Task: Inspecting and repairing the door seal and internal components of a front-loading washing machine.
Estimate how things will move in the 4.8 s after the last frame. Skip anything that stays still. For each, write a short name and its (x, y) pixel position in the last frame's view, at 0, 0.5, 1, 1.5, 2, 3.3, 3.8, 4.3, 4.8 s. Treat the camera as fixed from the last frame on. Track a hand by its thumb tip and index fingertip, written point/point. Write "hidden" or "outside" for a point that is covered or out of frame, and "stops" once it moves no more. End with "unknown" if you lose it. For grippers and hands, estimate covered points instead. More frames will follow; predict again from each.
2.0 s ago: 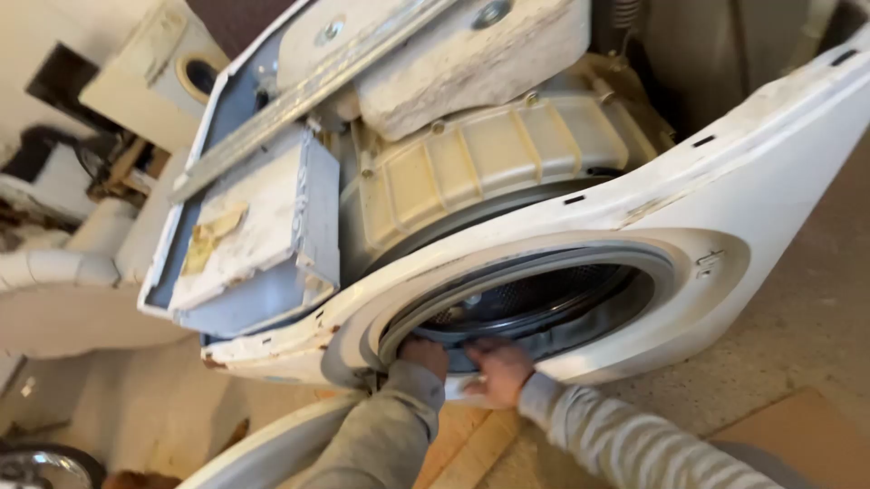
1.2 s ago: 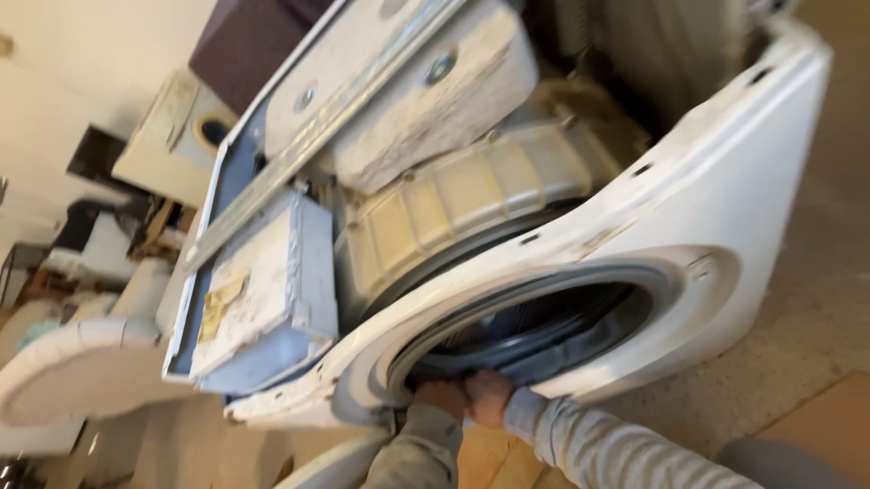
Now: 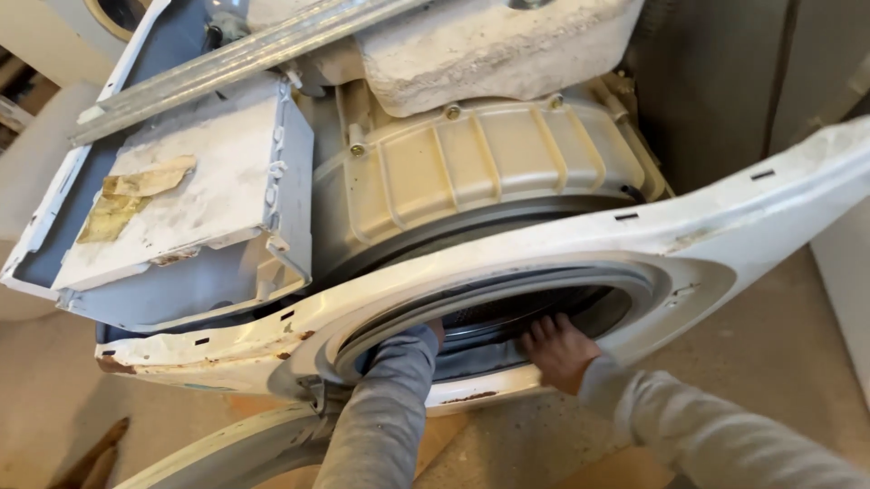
grey rubber door seal: (492, 331) (495, 332) (492, 336) (499, 334) (493, 333) (480, 312) (495, 308) (501, 308) (508, 313)
right hand: (535, 381)/(534, 340) (523, 361)/(525, 332) (511, 361)/(512, 330) (504, 363)/(514, 344) (516, 363)/(517, 353) (514, 331)/(522, 329) (530, 310)/(532, 311) (524, 313)/(527, 311) (516, 326)/(518, 321)

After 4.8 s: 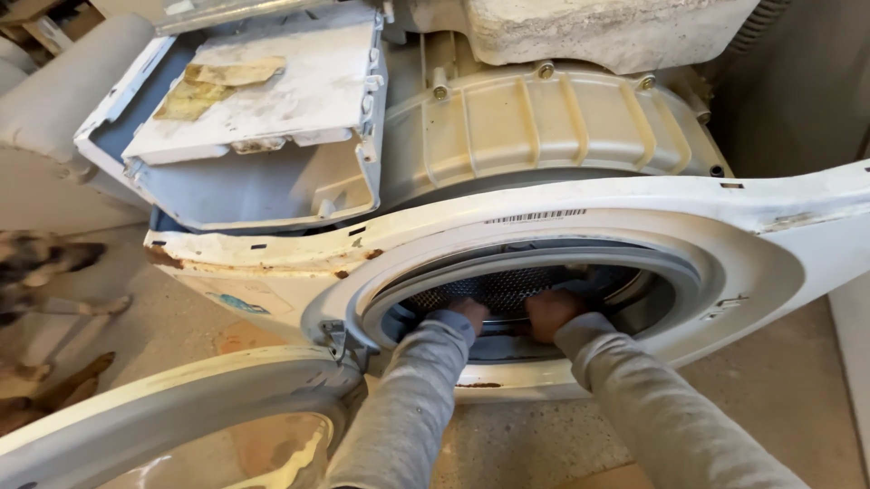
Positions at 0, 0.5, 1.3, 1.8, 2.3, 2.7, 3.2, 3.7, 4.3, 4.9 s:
grey rubber door seal: (527, 307) (503, 305) (500, 314) (504, 317) (541, 310) (553, 319) (549, 319) (567, 343) (566, 350) (581, 354)
left hand: (478, 319)/(483, 320) (445, 324)/(440, 319) (455, 317)/(462, 311) (513, 375)/(511, 347) (538, 404)/(515, 355) (528, 420)/(508, 370) (538, 386)/(523, 335) (541, 387)/(534, 339) (542, 390)/(532, 354) (543, 386)/(532, 358)
right hand: (537, 320)/(539, 316) (514, 309)/(513, 316) (510, 311)/(517, 316) (520, 319)/(522, 323) (414, 321)/(411, 300) (416, 318)/(413, 305) (422, 311)/(413, 294) (422, 303)/(414, 287) (504, 342)/(496, 326) (541, 381)/(535, 362)

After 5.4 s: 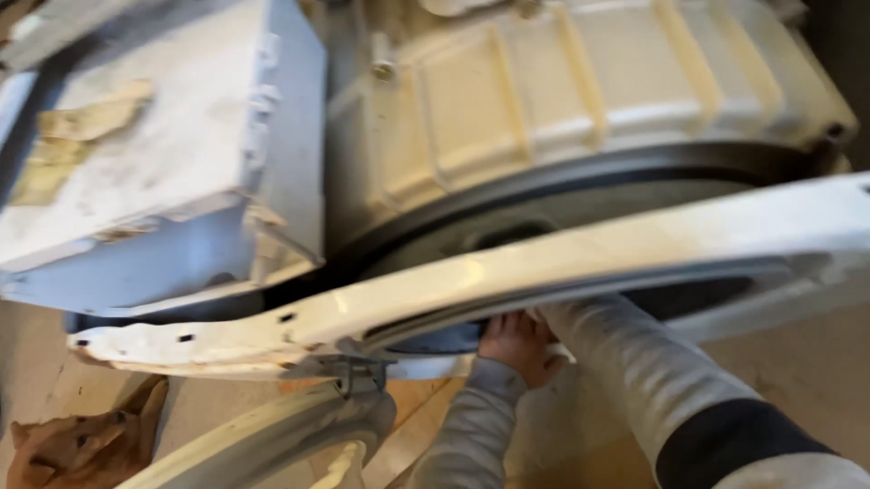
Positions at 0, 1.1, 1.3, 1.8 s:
grey rubber door seal: (571, 312) (573, 322) (605, 341) (592, 297)
left hand: (565, 362)/(548, 321) (414, 305)/(425, 296) (418, 313)/(429, 303) (400, 342)/(415, 328)
right hand: (508, 321)/(509, 306) (581, 290)/(575, 257) (583, 297)/(576, 265) (621, 356)/(611, 326)

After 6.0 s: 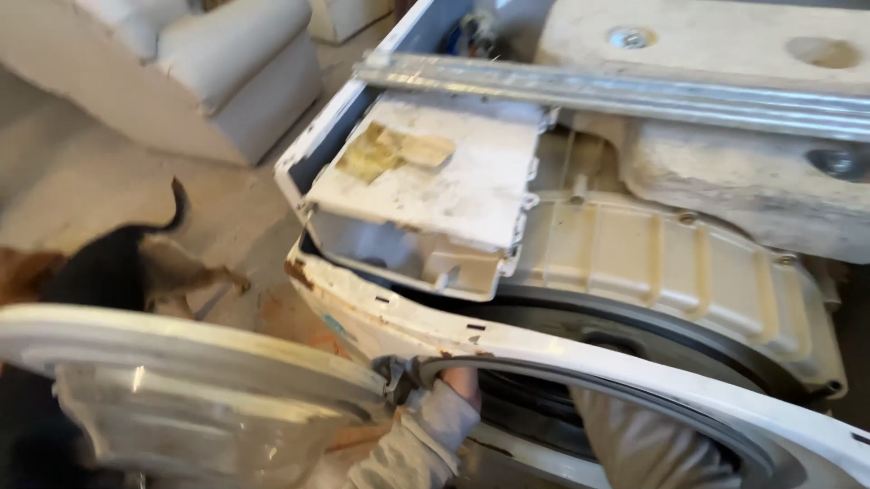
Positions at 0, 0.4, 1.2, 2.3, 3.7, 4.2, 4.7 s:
grey rubber door seal: (591, 418) (597, 429) (619, 419) (598, 407) (599, 425) (580, 420) (595, 397)
left hand: (456, 343)/(475, 345) (458, 353)/(462, 354) (460, 363)/(468, 357) (456, 352)/(462, 346) (418, 407)/(432, 407) (386, 451)/(399, 448) (338, 390)/(350, 382)
right hand: (567, 458)/(584, 423) (671, 418)/(687, 390) (707, 387)/(722, 365) unknown

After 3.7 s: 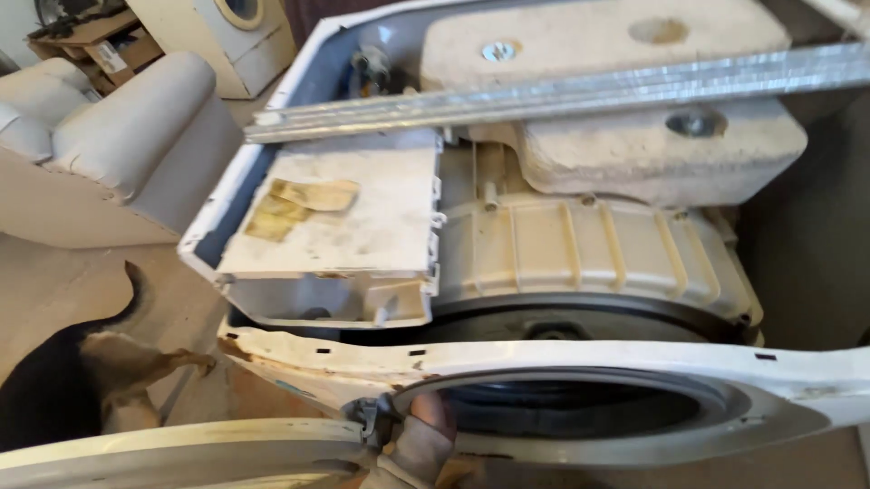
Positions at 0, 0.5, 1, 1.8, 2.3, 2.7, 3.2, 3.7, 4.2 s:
grey rubber door seal: (560, 405) (546, 407) (550, 380) (559, 405) (539, 390) (539, 385) (563, 388) (568, 401) (563, 393)
left hand: (395, 439)/(408, 435) outside/(386, 488) (310, 444)/(321, 434) (421, 364)/(425, 358) (449, 360)/(453, 353) (452, 368)/(453, 357) (507, 360)/(502, 346) (513, 359)/(508, 358) (512, 352)/(509, 347)

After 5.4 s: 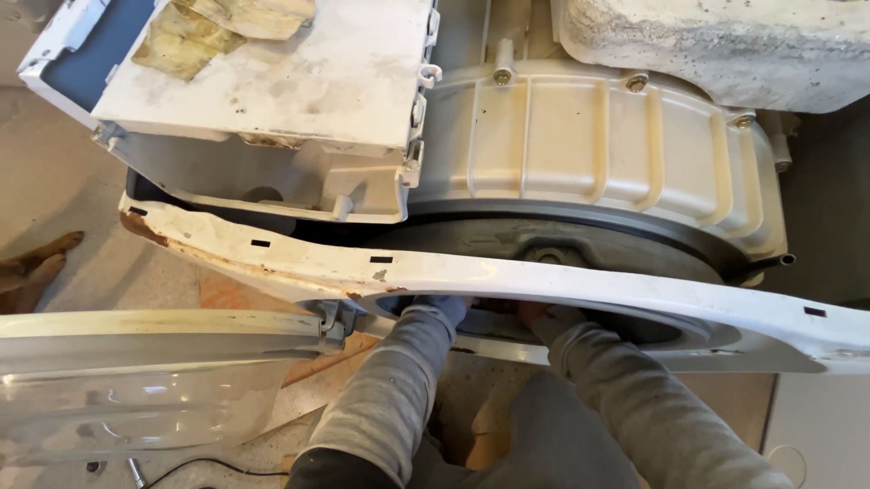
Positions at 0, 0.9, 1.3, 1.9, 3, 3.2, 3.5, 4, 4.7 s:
grey rubber door seal: (544, 321) (565, 345) (547, 352) (539, 339) (520, 290) (522, 288) (524, 287) (525, 294) (524, 286)
left hand: (484, 282)/(484, 280) (465, 362)/(419, 323) (411, 347)/(375, 308) (380, 326)/(368, 315) (428, 338)/(419, 325) (427, 332)/(421, 327) (428, 330)/(422, 331) (439, 337)/(427, 340) (440, 334)/(435, 339)
right hand: (503, 320)/(506, 301) (663, 380)/(703, 352) (700, 358)/(715, 351) (671, 340)/(694, 340) (588, 357)/(592, 348) (594, 356)/(597, 353) (595, 354)/(596, 355) (584, 352)/(592, 365) (576, 353)/(587, 369)

